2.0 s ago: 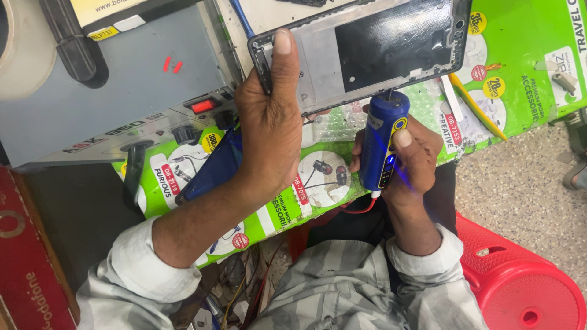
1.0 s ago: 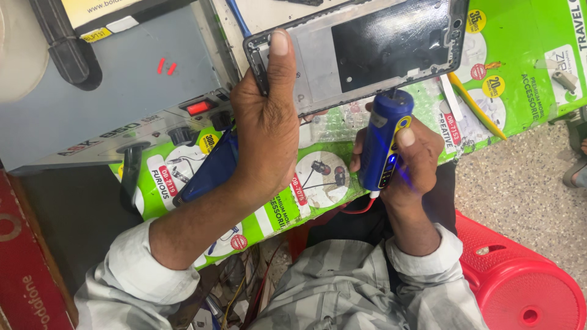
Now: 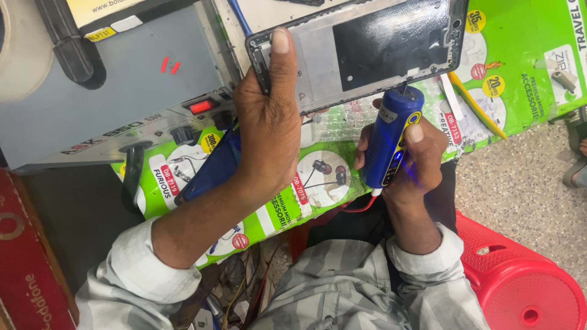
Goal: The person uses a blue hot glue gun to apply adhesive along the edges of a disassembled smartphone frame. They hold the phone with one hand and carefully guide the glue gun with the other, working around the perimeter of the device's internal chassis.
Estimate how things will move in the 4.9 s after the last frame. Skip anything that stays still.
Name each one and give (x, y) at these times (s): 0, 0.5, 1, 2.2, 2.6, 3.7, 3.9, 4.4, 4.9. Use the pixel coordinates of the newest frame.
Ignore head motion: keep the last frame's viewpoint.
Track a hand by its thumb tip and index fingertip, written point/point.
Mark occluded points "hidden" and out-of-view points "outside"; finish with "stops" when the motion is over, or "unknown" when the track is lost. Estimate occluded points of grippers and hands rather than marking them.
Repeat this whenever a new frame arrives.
smartphone frame: (358, 52) (358, 48) (374, 49) (372, 53) (363, 53) (364, 57) (364, 54) (379, 57) (374, 57)
blue electric glue tool: (392, 138) (389, 138) (379, 141) (379, 143) (375, 143) (370, 147) (381, 143) (385, 146) (388, 147)
left hand: (278, 49)/(314, 51) (280, 45)/(316, 49) (297, 49)/(315, 92) (292, 50)/(307, 101) (285, 45)/(320, 67) (284, 49)/(324, 65) (280, 55)/(316, 57) (279, 52)/(320, 66) (261, 49)/(309, 94)
right hand: (419, 131)/(380, 106) (416, 130)/(378, 106) (398, 133)/(366, 116) (397, 135)/(364, 119) (392, 138)/(363, 114) (383, 144)/(358, 123) (398, 140)/(368, 121) (404, 148)/(374, 118) (406, 152)/(379, 116)

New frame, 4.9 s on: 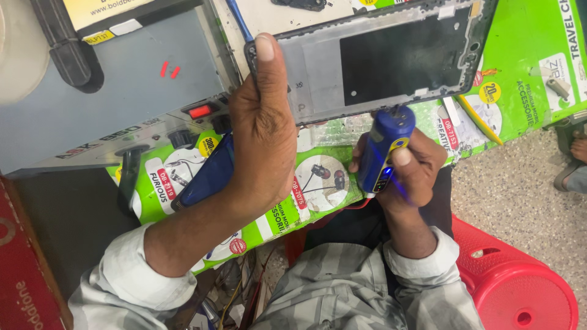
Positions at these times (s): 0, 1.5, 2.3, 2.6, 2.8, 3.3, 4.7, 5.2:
smartphone frame: (369, 63) (383, 73) (426, 97) (443, 133) (431, 134) (426, 131) (428, 129) (409, 130)
blue electric glue tool: (385, 150) (442, 139) (518, 178) (505, 180) (495, 185) (484, 178) (477, 171) (458, 161)
green phone circuit board: hidden hidden (467, 63) (486, 91) (468, 97) (465, 89) (466, 93) (448, 84)
left hand: (259, 56)/(307, 99) (308, 43)/(345, 56) (388, 166)/(407, 115) (392, 204)/(428, 181) (391, 205)/(423, 185) (390, 203)/(417, 188) (388, 189)/(409, 170) (384, 188)/(401, 180)
right hand: (403, 156)/(376, 120) (427, 135)/(414, 125) (486, 178)/(517, 141) (447, 158)/(476, 143) (439, 159)/(473, 136) (436, 147)/(468, 128) (435, 149)/(470, 126) (418, 147)/(447, 119)

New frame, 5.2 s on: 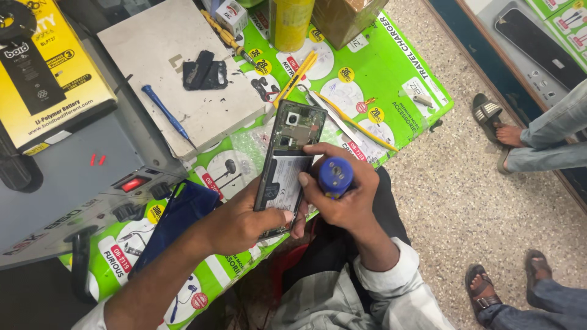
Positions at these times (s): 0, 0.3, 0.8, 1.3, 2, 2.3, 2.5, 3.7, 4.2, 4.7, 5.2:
smartphone frame: (289, 168) (291, 161) (294, 166) (292, 160) (292, 160) (294, 166) (293, 160) (287, 161) (287, 167) (294, 169) (304, 176)
blue electric glue tool: (334, 177) (330, 170) (331, 169) (333, 175) (337, 179) (336, 179) (344, 181) (341, 182) (340, 188) (341, 175) (375, 172)
green phone circuit board: (298, 130) (302, 130) (306, 138) (302, 128) (301, 131) (307, 139) (302, 132) (294, 124) (295, 129) (305, 140) (318, 148)
left hand: (287, 215)/(302, 205) (284, 210)/(299, 175) (281, 214)/(296, 173) (280, 210)/(297, 167) (278, 214)/(293, 179) (276, 215)/(295, 180) (275, 214)/(298, 170) (279, 221)/(300, 188) (274, 232)/(296, 207) (278, 227)/(304, 186) (280, 230)/(308, 202)
right hand: (304, 177)/(310, 152) (300, 177)/(305, 156) (299, 182)/(308, 165) (297, 182)/(306, 154) (302, 192)/(302, 151) (301, 191)/(309, 161) (306, 188)/(319, 157) (306, 180)/(311, 148) (305, 185)/(309, 152) (309, 189)/(317, 162) (333, 178)/(345, 137)

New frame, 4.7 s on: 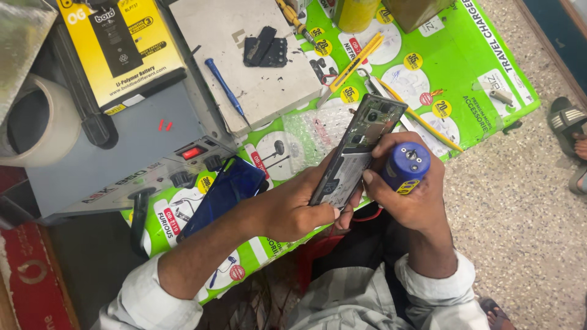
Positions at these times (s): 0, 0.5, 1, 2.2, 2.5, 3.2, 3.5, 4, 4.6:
smartphone frame: (356, 154) (366, 163) (367, 160) (325, 120) (335, 124) (346, 128) (341, 132) (338, 136) (323, 134)
blue electric glue tool: (405, 168) (446, 170) (443, 168) (416, 155) (420, 150) (424, 147) (413, 154) (401, 163) (445, 157)
green phone circuit board: (372, 126) (386, 135) (385, 134) (352, 128) (362, 141) (380, 152) (363, 159) (348, 162) (318, 94)
left hand: (333, 209)/(365, 173) (335, 213)/(367, 190) (348, 205)/(362, 172) (322, 173)/(344, 149) (324, 187)/(353, 152) (328, 181)/(351, 142) (342, 189)/(352, 147) (343, 172)/(345, 157) (306, 128)/(335, 96)
right hand: (367, 177)/(380, 151) (396, 169)/(417, 128) (403, 175)/(408, 126) (387, 153)/(388, 124) (397, 142)/(392, 121) (398, 143)/(405, 113) (383, 156)/(394, 128) (363, 171)/(378, 151) (420, 155)/(427, 138)

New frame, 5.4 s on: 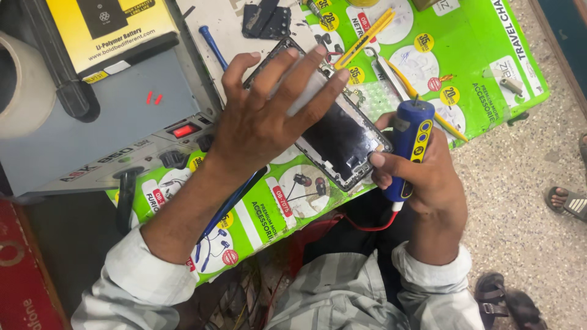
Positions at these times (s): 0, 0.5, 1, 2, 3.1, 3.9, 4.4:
smartphone frame: (319, 115) (349, 86) (331, 81) (291, 90) (269, 84) (276, 79) (264, 78)
blue electric glue tool: (408, 151) (423, 131) (415, 143) (394, 154) (324, 181) (329, 178) (330, 179)
green phone circuit board: hidden hidden hidden (335, 64) (307, 60) (325, 58) (313, 61)
left hand: (305, 95)/(335, 78) (308, 113)/(316, 55) (295, 84)/(368, 101) (286, 84)/(330, 84) (286, 83)/(287, 73) (302, 100)/(300, 86) (292, 93)/(295, 82)
right hand: (375, 161)/(382, 126) (414, 119)/(405, 98) (395, 136)/(392, 106) (353, 158)/(383, 138) (325, 183)/(309, 169) (328, 177)/(311, 164) (331, 178)/(312, 166)

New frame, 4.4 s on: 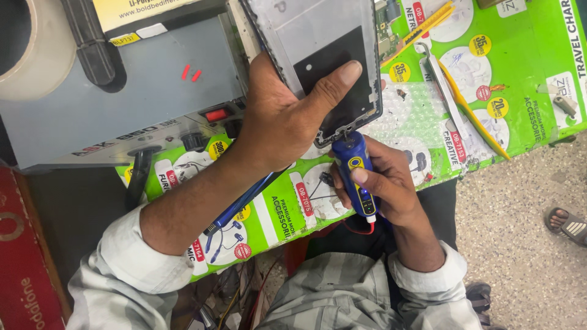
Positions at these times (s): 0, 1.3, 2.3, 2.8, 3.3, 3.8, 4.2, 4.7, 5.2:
left hand: (350, 72)/(354, 58) (348, 75)/(352, 61) (350, 77)/(354, 65) (350, 77)/(350, 61) (356, 84)/(355, 68) (349, 80)/(348, 66) (353, 87)/(354, 72) (348, 81)/(350, 67) (342, 76)/(341, 63)
right hand: (358, 174)/(335, 154) (365, 173)/(340, 152) (366, 170)/(340, 154) stops

